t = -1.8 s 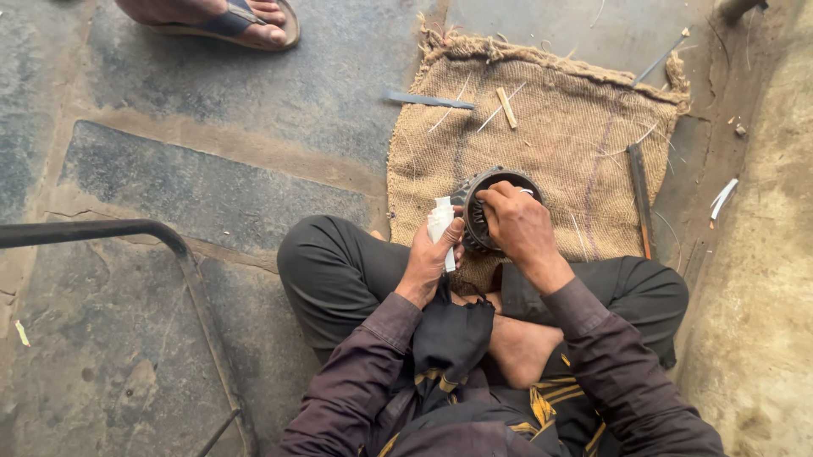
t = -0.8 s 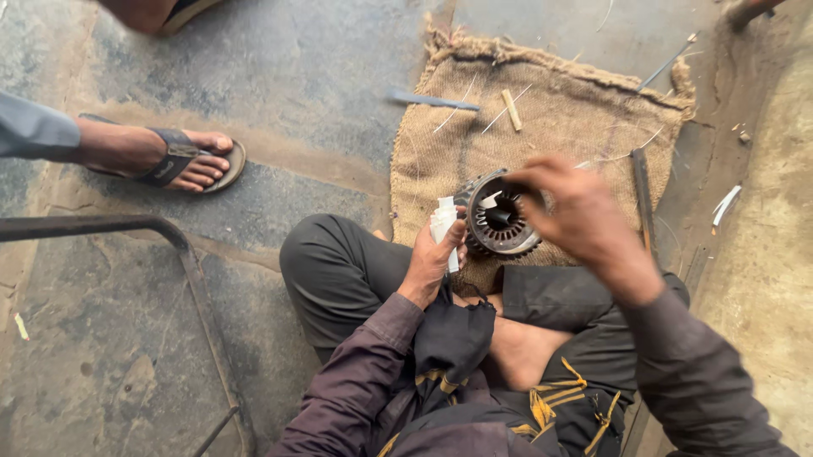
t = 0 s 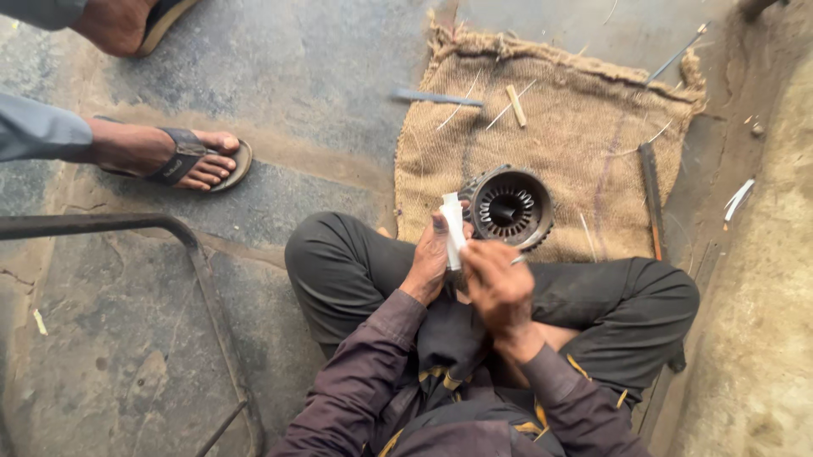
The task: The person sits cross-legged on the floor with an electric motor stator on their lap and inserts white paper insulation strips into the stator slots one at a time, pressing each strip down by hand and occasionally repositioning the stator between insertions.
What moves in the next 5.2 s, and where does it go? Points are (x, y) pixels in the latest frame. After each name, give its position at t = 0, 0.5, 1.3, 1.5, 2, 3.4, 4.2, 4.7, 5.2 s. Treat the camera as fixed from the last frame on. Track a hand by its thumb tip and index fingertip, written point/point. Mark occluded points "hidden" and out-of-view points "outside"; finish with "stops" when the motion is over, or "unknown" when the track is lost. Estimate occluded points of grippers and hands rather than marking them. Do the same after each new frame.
bundle of white paper strips: (452, 225) (460, 228) (469, 241) (473, 245) (443, 224) (443, 226) (449, 226) (456, 231) (444, 227)
white paper insulation strip: hidden hidden (502, 270) (482, 247) hidden hidden hidden hidden hidden
white paper insulation strip: hidden hidden hidden hidden hidden hidden (494, 201) (487, 232) hidden
left hand: (435, 215)/(467, 204) (473, 249)/(472, 204) (485, 246)/(495, 225) (490, 265)/(495, 226) (467, 222)/(466, 203) (462, 220)/(463, 221) (446, 222)/(469, 227) (471, 230)/(477, 226) (465, 223)/(464, 219)
right hand: (466, 258)/(467, 246) (485, 246)/(491, 223) (518, 256)/(510, 242) (488, 249)/(487, 233) (521, 213)/(522, 200) (499, 216)/(498, 206) (514, 197)/(517, 190) (509, 249)/(508, 245) (490, 249)/(493, 240)

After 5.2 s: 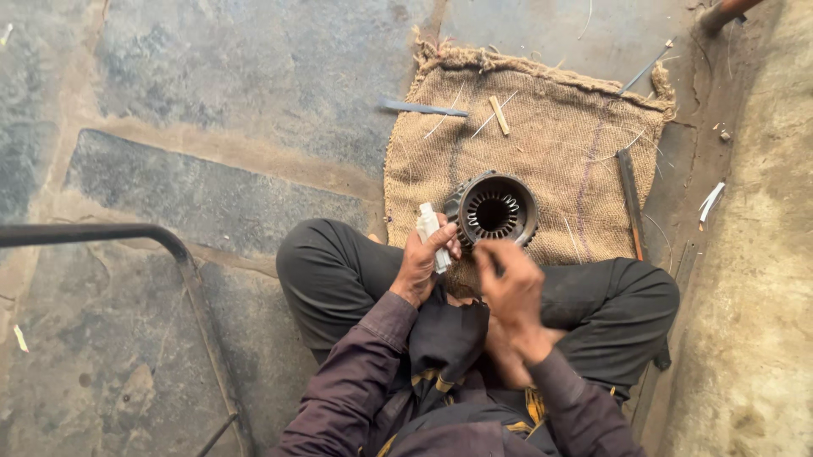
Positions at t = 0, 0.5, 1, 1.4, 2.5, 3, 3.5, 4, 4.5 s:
bundle of white paper strips: (432, 232) (442, 234) (444, 234) (463, 277) (434, 253) (411, 219) (430, 227) (451, 250) (408, 211)
white paper insulation strip: hidden (502, 190) (504, 192) (480, 272) hidden hidden hidden hidden hidden
white paper insulation strip: hidden hidden hidden hidden hidden hidden (517, 200) (473, 252) hidden
left hand: (452, 228)/(452, 225) (438, 225)/(459, 229) (440, 220)/(461, 226) (440, 255)/(470, 253) (422, 230)/(444, 227) (426, 208)/(428, 200) (436, 219)/(444, 205) (460, 244)/(463, 216) (421, 203)/(420, 183)
right hand: (478, 253)/(480, 243) (482, 217)/(480, 212) (540, 203)/(540, 194) (506, 298)/(511, 288) (496, 295)/(499, 281) (478, 226)/(475, 217) (545, 214)/(545, 207) (485, 277)/(487, 266) (513, 239)/(517, 224)

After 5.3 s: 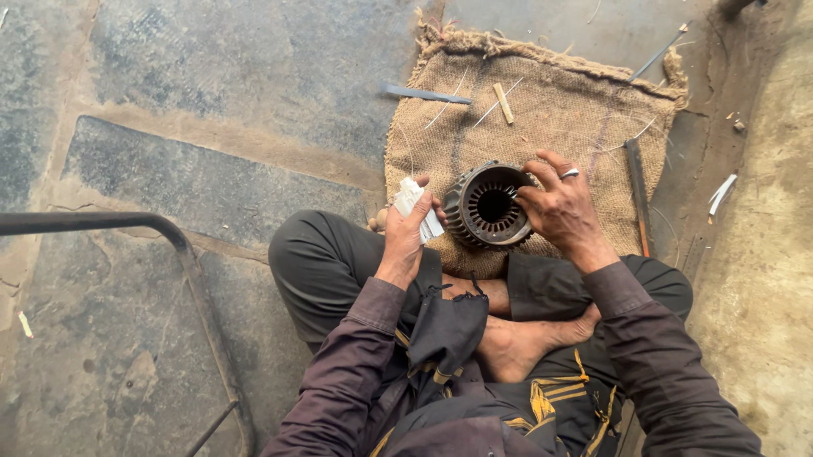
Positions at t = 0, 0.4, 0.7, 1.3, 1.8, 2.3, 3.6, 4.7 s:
bundle of white paper strips: (415, 206) (418, 206) (416, 206) (418, 206) (421, 206) (423, 207) (428, 203) (438, 238)
white paper insulation strip: (516, 193) (514, 196) (515, 193) (520, 199) (519, 198) (521, 198) (624, 142) (498, 248)
left hand: (427, 192)/(428, 174) (430, 192)/(431, 175) (428, 192)/(430, 174) (431, 193)/(433, 175) (435, 195)/(437, 179) (437, 196)/(438, 180) (443, 193)/(445, 176) (469, 245)/(471, 228)
right hand: (519, 203)/(524, 195) (511, 205)/(527, 199) (517, 193)/(527, 194) (529, 204)/(533, 197) (529, 197)/(531, 193) (530, 193)/(532, 191) (667, 136)/(668, 132) (521, 252)/(517, 235)

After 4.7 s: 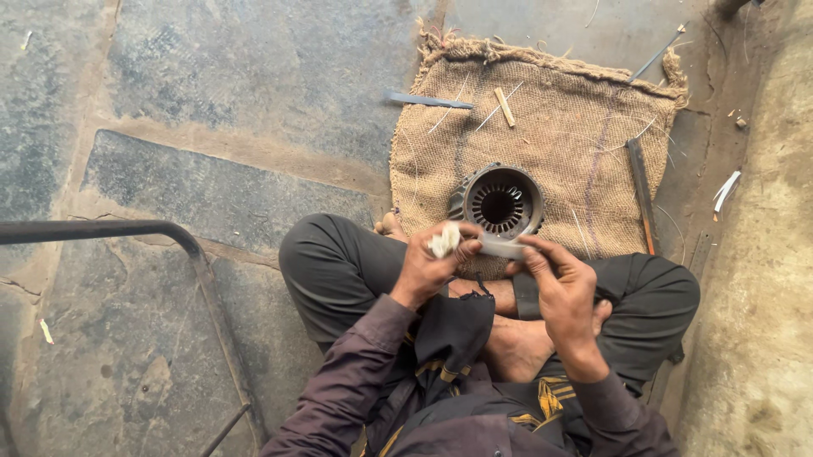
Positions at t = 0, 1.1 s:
bundle of white paper strips: (443, 240) (426, 221)
left hand: (475, 246)/(476, 230) (436, 205)/(442, 212)
right hand: (526, 252)/(522, 236) (512, 201)/(525, 192)

